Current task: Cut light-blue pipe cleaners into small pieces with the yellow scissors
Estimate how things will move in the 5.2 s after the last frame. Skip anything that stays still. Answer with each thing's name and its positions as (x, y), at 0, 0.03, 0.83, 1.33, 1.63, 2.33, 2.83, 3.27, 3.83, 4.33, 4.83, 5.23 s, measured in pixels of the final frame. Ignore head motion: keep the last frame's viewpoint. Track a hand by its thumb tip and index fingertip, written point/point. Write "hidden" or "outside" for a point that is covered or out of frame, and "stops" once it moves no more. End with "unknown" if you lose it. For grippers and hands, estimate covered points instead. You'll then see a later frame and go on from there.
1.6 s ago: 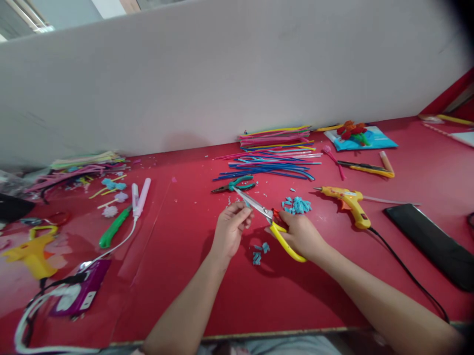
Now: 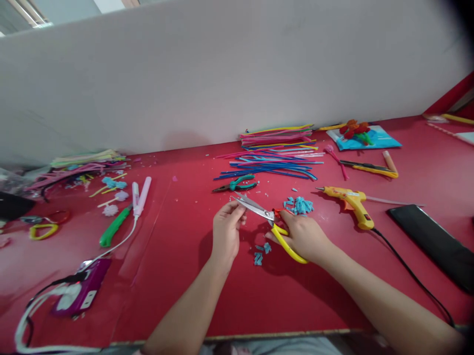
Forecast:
yellow-handled scissors: (272, 219) (272, 219) (271, 221) (271, 221) (271, 220) (290, 207) (281, 213) (271, 220) (272, 221) (270, 222) (273, 218) (289, 206)
short light-blue pipe cleaner piece: (243, 199) (243, 199) (240, 199) (240, 200) (241, 201) (276, 225) (260, 210) (241, 199) (239, 198) (240, 200) (243, 201) (273, 221)
left hand: (245, 208)/(243, 206) (244, 208)/(243, 206) (242, 207)/(243, 207) (241, 207)/(242, 207) (241, 207)/(242, 206) (275, 227)/(276, 228) (261, 217)/(261, 216) (243, 208)/(243, 206) (241, 207)/(242, 205) (242, 207)/(242, 204) (244, 208)/(245, 207) (274, 226)/(273, 230)
right hand: (273, 234)/(283, 226) (273, 234)/(283, 226) (272, 232)/(285, 229) (272, 232)/(285, 231) (274, 232)/(286, 231) (278, 222)/(281, 225) (276, 225)/(284, 226) (272, 234)/(284, 228) (271, 233)/(284, 230) (271, 233)/(285, 231) (274, 228)/(285, 229) (278, 221)/(280, 221)

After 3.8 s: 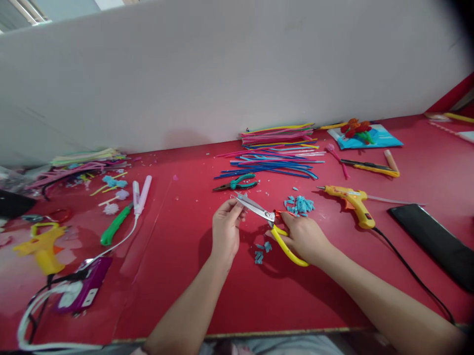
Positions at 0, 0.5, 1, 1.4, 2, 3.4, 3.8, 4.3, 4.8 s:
yellow-handled scissors: (273, 220) (271, 221) (274, 217) (290, 205) (297, 196) (287, 203) (283, 207) (275, 218) (277, 214)
short light-blue pipe cleaner piece: (240, 197) (241, 199) (244, 200) (274, 220) (288, 210) hidden hidden hidden hidden
short light-blue pipe cleaner piece: hidden hidden hidden hidden hidden (269, 243) (270, 240) (272, 231) (273, 226)
left hand: (242, 206)/(243, 204) (243, 206)/(243, 203) (245, 207)/(246, 205) (275, 225)/(274, 229) (271, 222)/(271, 226) (264, 246)/(267, 248) (268, 244)/(270, 244) (268, 236)/(273, 236) (271, 233)/(273, 233)
right hand: (272, 232)/(285, 229) (272, 232)/(286, 230) (275, 227)/(286, 228) (279, 220)/(281, 220) (291, 211)/(295, 214) (290, 214)/(295, 216) (285, 217)/(292, 220) (279, 232)/(280, 235) (279, 230)/(281, 232)

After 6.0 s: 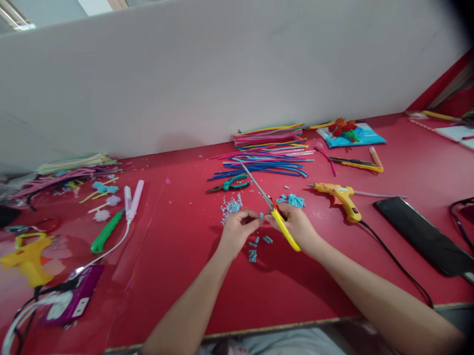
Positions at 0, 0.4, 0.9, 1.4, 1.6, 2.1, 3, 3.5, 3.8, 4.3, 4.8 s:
yellow-handled scissors: (273, 209) (272, 213) (270, 213) (264, 217) (264, 218) (265, 219) (265, 219) (279, 204) (279, 206) (268, 213) (265, 218)
short light-blue pipe cleaner piece: (261, 216) (266, 220) (245, 205) (231, 198) (231, 198) (231, 198) (231, 200) (258, 214) (267, 223) (246, 206) (233, 198)
left hand: (262, 221)/(261, 221) (265, 225)/(266, 225) (247, 211)/(246, 209) (233, 206)/(233, 204) (233, 206)/(232, 205) (232, 206)/(233, 205) (232, 205)/(233, 203) (257, 217)/(259, 218) (265, 223)/(267, 225) (248, 212)/(247, 210) (235, 207)/(236, 206)
right hand: (269, 219)/(275, 221) (268, 224)/(276, 223) (266, 226)/(277, 223) (266, 230)/(276, 224) (266, 230)/(276, 225) (266, 229)/(277, 226) (266, 230)/(279, 227) (268, 217)/(270, 219) (270, 221)/(273, 224) (268, 225)/(277, 223) (267, 228)/(278, 223)

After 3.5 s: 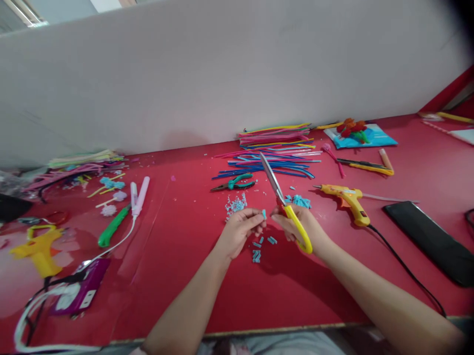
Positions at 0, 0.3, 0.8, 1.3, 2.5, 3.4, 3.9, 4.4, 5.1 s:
yellow-handled scissors: (285, 205) (285, 207) (274, 214) (270, 218) (270, 217) (283, 207) (271, 215) (269, 218) (270, 220)
short light-blue pipe cleaner piece: (264, 214) (272, 223) (252, 206) (239, 197) (239, 199) (270, 222) (243, 201) (237, 198) (236, 199)
left hand: (262, 217)/(264, 219) (271, 224)/(273, 226) (254, 212)/(252, 210) (241, 206)/(241, 205) (240, 206)/(241, 205) (274, 228)/(271, 225) (245, 207)/(243, 205) (239, 206)/(240, 204) (239, 205)/(240, 204)
right hand: (273, 218)/(275, 220) (276, 222)/(279, 225) (273, 226)/(282, 224) (272, 229)/(282, 224) (273, 229)/(286, 227) (275, 220)/(279, 223) (272, 228)/(281, 223) (272, 230)/(282, 225) (271, 230)/(283, 228)

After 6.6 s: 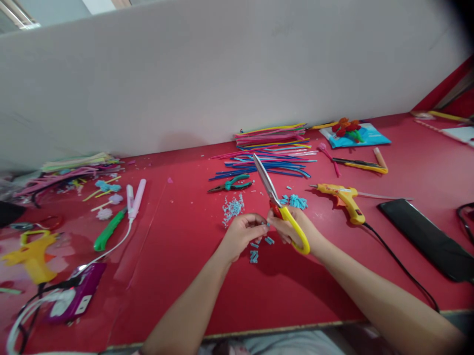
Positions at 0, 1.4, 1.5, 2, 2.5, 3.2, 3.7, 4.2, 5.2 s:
yellow-handled scissors: (281, 206) (264, 219) (263, 220) (264, 221) (265, 220) (280, 206) (283, 204) (280, 208) (265, 220)
short light-blue pipe cleaner piece: (267, 223) (232, 200) (231, 200) (231, 199) (231, 201) (264, 219) (268, 224) (267, 221) (231, 199)
left hand: (269, 228)/(268, 229) (234, 207)/(234, 205) (233, 207)/(233, 206) (233, 207)/(233, 204) (233, 207)/(233, 205) (264, 224)/(266, 225) (266, 224)/(270, 226) (268, 225)/(265, 225) (232, 207)/(233, 206)
right hand: (270, 221)/(272, 224) (264, 232)/(276, 226) (264, 232)/(275, 226) (265, 231)/(277, 228) (267, 231)/(278, 229) (270, 221)/(272, 220) (272, 218)/(273, 223) (269, 220)/(275, 223) (265, 233)/(275, 229)

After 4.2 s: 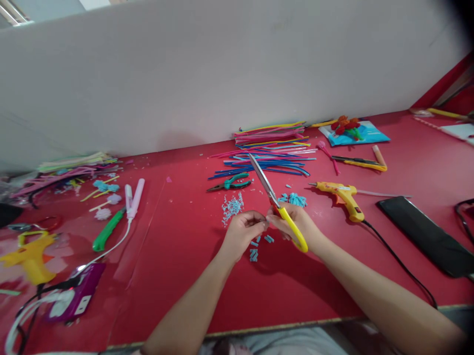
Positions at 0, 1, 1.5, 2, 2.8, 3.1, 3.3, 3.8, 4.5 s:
yellow-handled scissors: (279, 206) (264, 219) (264, 219) (264, 219) (280, 205) (292, 191) (290, 192) (286, 194) (270, 214)
short light-blue pipe cleaner piece: (267, 220) (231, 198) (230, 198) (231, 200) (267, 220) hidden hidden hidden hidden
short light-blue pipe cleaner piece: (269, 239) (269, 239) (269, 239) (269, 239) (269, 239) (269, 239) (269, 239) (271, 239) (267, 225)
left hand: (267, 223)/(265, 224) (231, 206)/(232, 204) (232, 205)/(232, 204) (232, 205)/(232, 203) (267, 225)/(267, 224) (253, 214)/(255, 216) (246, 211)/(247, 217) (268, 237)/(275, 237) (265, 228)/(268, 229)
right hand: (268, 219)/(275, 221) (265, 231)/(275, 228) (264, 232)/(276, 229) (265, 231)/(277, 230) (270, 220)/(274, 221) (290, 202)/(294, 207) (295, 201)/(300, 205) (290, 204)/(294, 206) (271, 226)/(277, 228)

